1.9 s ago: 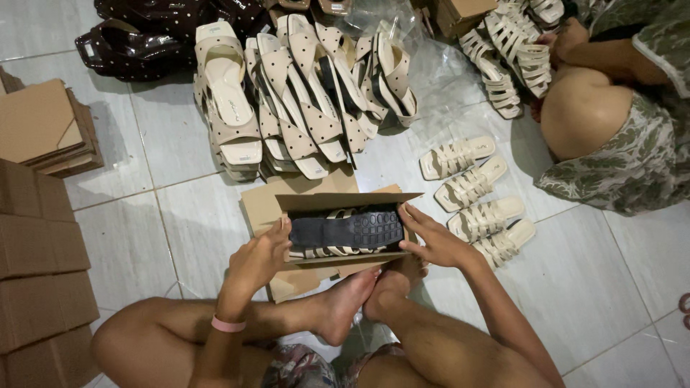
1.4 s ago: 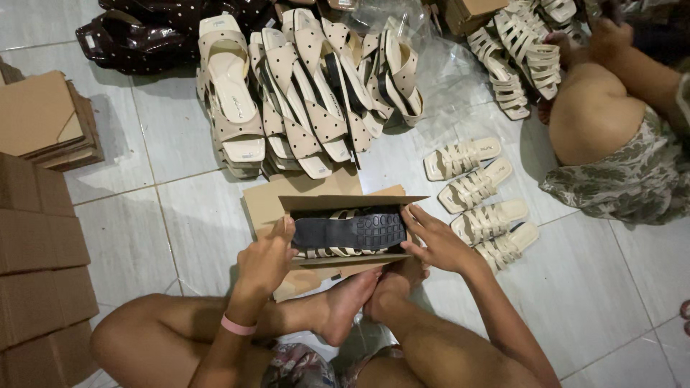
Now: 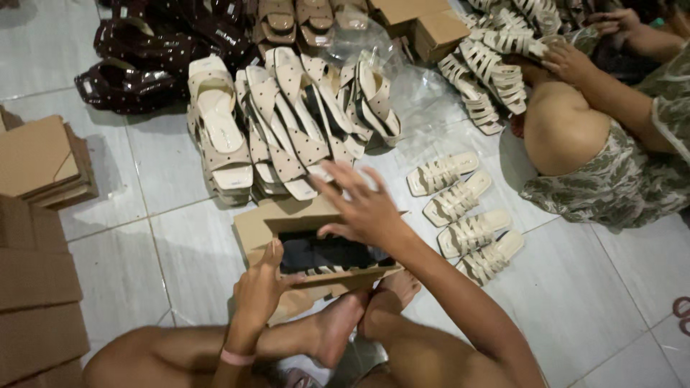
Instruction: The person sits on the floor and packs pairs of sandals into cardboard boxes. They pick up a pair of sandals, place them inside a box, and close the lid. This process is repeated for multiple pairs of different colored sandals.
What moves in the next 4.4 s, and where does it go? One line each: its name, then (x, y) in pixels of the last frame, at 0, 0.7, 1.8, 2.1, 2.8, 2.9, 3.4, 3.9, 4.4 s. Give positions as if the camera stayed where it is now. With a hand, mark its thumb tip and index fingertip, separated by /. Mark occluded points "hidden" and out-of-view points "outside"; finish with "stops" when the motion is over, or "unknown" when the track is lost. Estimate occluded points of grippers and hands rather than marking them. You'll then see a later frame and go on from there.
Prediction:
brown cardboard shoe box: (332, 250) (334, 238) (334, 248) (330, 246) (329, 249) (331, 248) (319, 256) (329, 247) (316, 253)
left hand: (300, 276)/(277, 241) (294, 265)/(260, 229) (316, 287)/(323, 272) (315, 297)/(322, 273) (311, 295)/(320, 275) (312, 295)/(322, 275) (300, 304)/(305, 287) (274, 301)/(282, 288) (267, 299)/(274, 287)
right hand: (324, 231)/(324, 187) (337, 270)/(313, 250) (363, 276)/(339, 257) (367, 273)/(342, 257) (364, 273)/(343, 256) (365, 273)/(344, 257) (372, 274)/(347, 263) stops

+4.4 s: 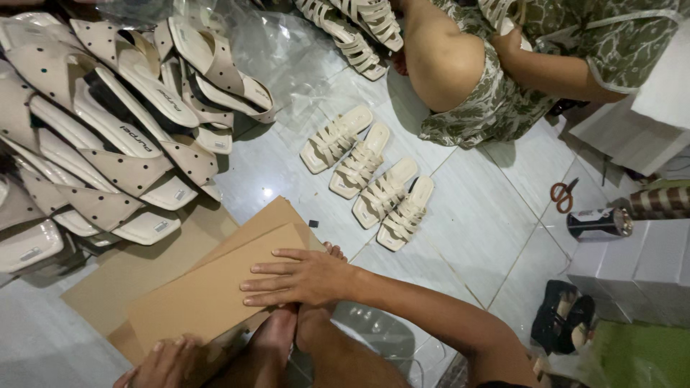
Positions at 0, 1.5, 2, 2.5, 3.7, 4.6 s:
brown cardboard shoe box: (216, 291) (230, 272) (227, 276) (224, 277) (188, 302) outside
left hand: (183, 360)/(185, 344) (311, 292)/(320, 261) (326, 312)/(337, 277) (337, 319)/(348, 278) (183, 353)/(172, 343) outside
right hand: (287, 300)/(249, 302) (272, 308)/(247, 294) (270, 300)/(235, 298) (269, 301)/(234, 299) (234, 348)/(184, 301) (268, 304)/(251, 293)

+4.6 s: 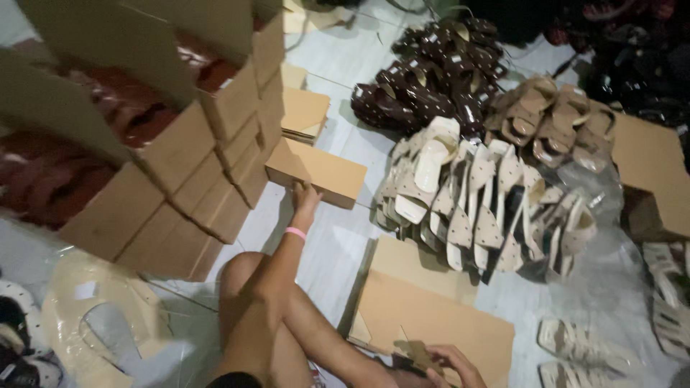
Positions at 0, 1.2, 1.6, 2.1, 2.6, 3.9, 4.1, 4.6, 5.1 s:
brown cardboard shoe box: (431, 327) (440, 334) (438, 331) (451, 337) (457, 328) (434, 318) (438, 313) (454, 317) (459, 323)
left hand: (310, 174)/(302, 174) (395, 337)/(387, 274) (410, 328)/(418, 311) (419, 318)/(423, 296) (414, 317)/(420, 310) (385, 257)/(388, 269) (392, 252)/(392, 265) (394, 286)/(381, 261) (387, 297)/(380, 274)
right hand: (426, 370)/(426, 349) outside/(479, 379) (460, 342)/(468, 336) (506, 372)/(522, 367) (477, 361)/(489, 347) (476, 386)/(472, 364) (475, 384)/(477, 358) outside outside

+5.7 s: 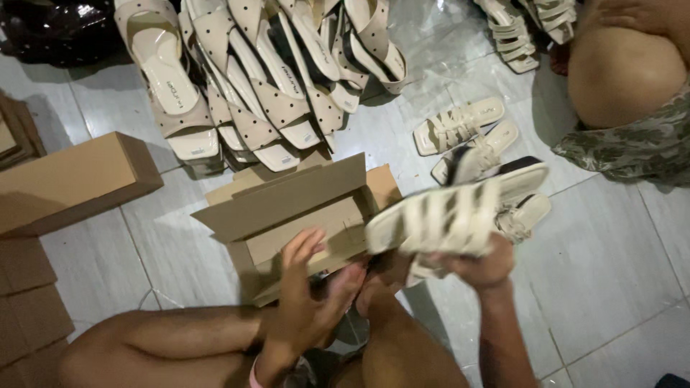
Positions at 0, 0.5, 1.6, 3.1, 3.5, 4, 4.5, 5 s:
brown cardboard shoe box: (302, 232) (302, 232) (302, 232) (308, 237) (303, 240) (305, 244) (302, 248) (306, 251)
cream strappy sandal with black sole: (453, 213) (394, 237) (319, 242) (304, 228) stops
cream strappy sandal with black sole: (453, 242) (414, 219) (470, 272) (314, 238) (304, 247) (303, 254) (302, 258) (308, 254)
left hand: (347, 279)/(315, 237) (348, 295)/(336, 267) (271, 270)/(272, 235) (282, 277)/(273, 255) (258, 286)/(264, 265) (266, 296)/(275, 270) (279, 308)/(276, 271) (277, 294)/(274, 272)
right hand: (432, 247)/(453, 230) (410, 249)/(418, 249) (522, 214)/(481, 199) (368, 232)/(360, 212) (371, 242)/(360, 216) (381, 248)/(356, 220) (367, 257)/(352, 217) (360, 248)/(351, 223)

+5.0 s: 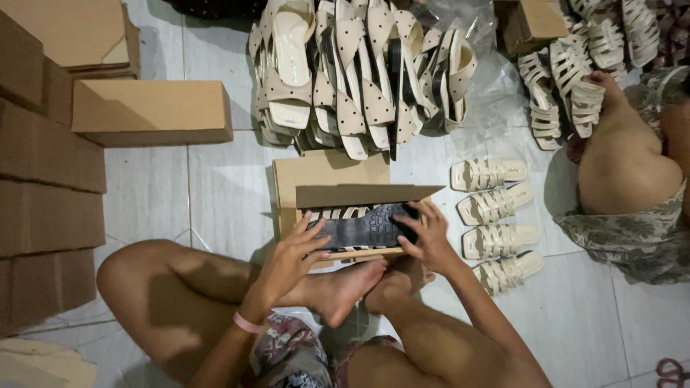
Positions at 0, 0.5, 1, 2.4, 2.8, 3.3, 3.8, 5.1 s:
brown cardboard shoe box: (363, 225) (355, 226) (357, 224) (364, 224) (327, 221) (167, 161) stops
brown cardboard shoe box: hidden hidden hidden hidden hidden (354, 227) (358, 225) (377, 221)
left hand: (325, 257)/(328, 236) (317, 258)/(303, 215) (314, 252)/(298, 223) (338, 263)/(346, 249) (320, 241)/(331, 191) (181, 183)/(192, 166) (295, 242)/(308, 231) (332, 232)/(336, 219)
right hand: (399, 241)/(400, 216) (324, 196)/(313, 152) (373, 256)/(348, 231) (396, 256)/(376, 237) (379, 265)/(376, 230) (367, 268)/(357, 245) (371, 268)/(364, 248) (387, 225)/(392, 221)

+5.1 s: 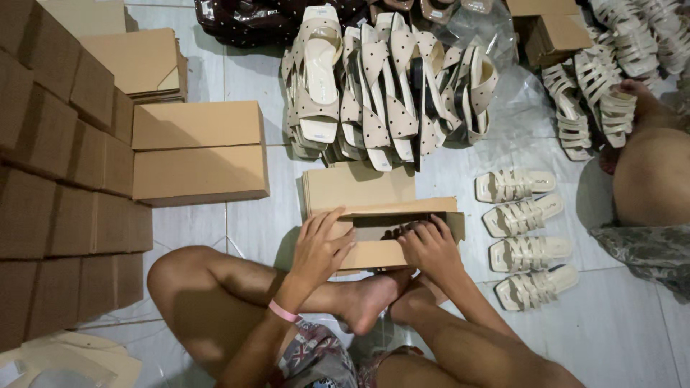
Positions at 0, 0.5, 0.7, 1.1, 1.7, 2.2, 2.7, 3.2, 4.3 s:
brown cardboard shoe box: (394, 234) (390, 231) (389, 230) (395, 232) (381, 240) (382, 237) stops
cream strappy sandal with black sole: hidden hidden (556, 237) (556, 237) (556, 237) (556, 237) (558, 235) (510, 270) (385, 238)
cream strappy sandal with black sole: hidden hidden (563, 274) (563, 274) (563, 274) (563, 274) (553, 277) (509, 244) (534, 282)
left hand: (350, 245)/(353, 232) (350, 233)/(343, 207) (354, 240)/(348, 213) (360, 238)/(349, 231) (300, 213)/(315, 202) (308, 203)/(313, 205) (267, 233)/(266, 226) (437, 291)/(445, 249) (344, 248)/(357, 222)
right hand: (405, 238)/(409, 234) (428, 248)/(430, 232) (420, 250)/(423, 233) (423, 233)/(438, 204) (430, 272)/(453, 243) (467, 254)/(489, 234) (542, 242)/(564, 243) (488, 285)/(501, 288) (441, 250)/(426, 241)

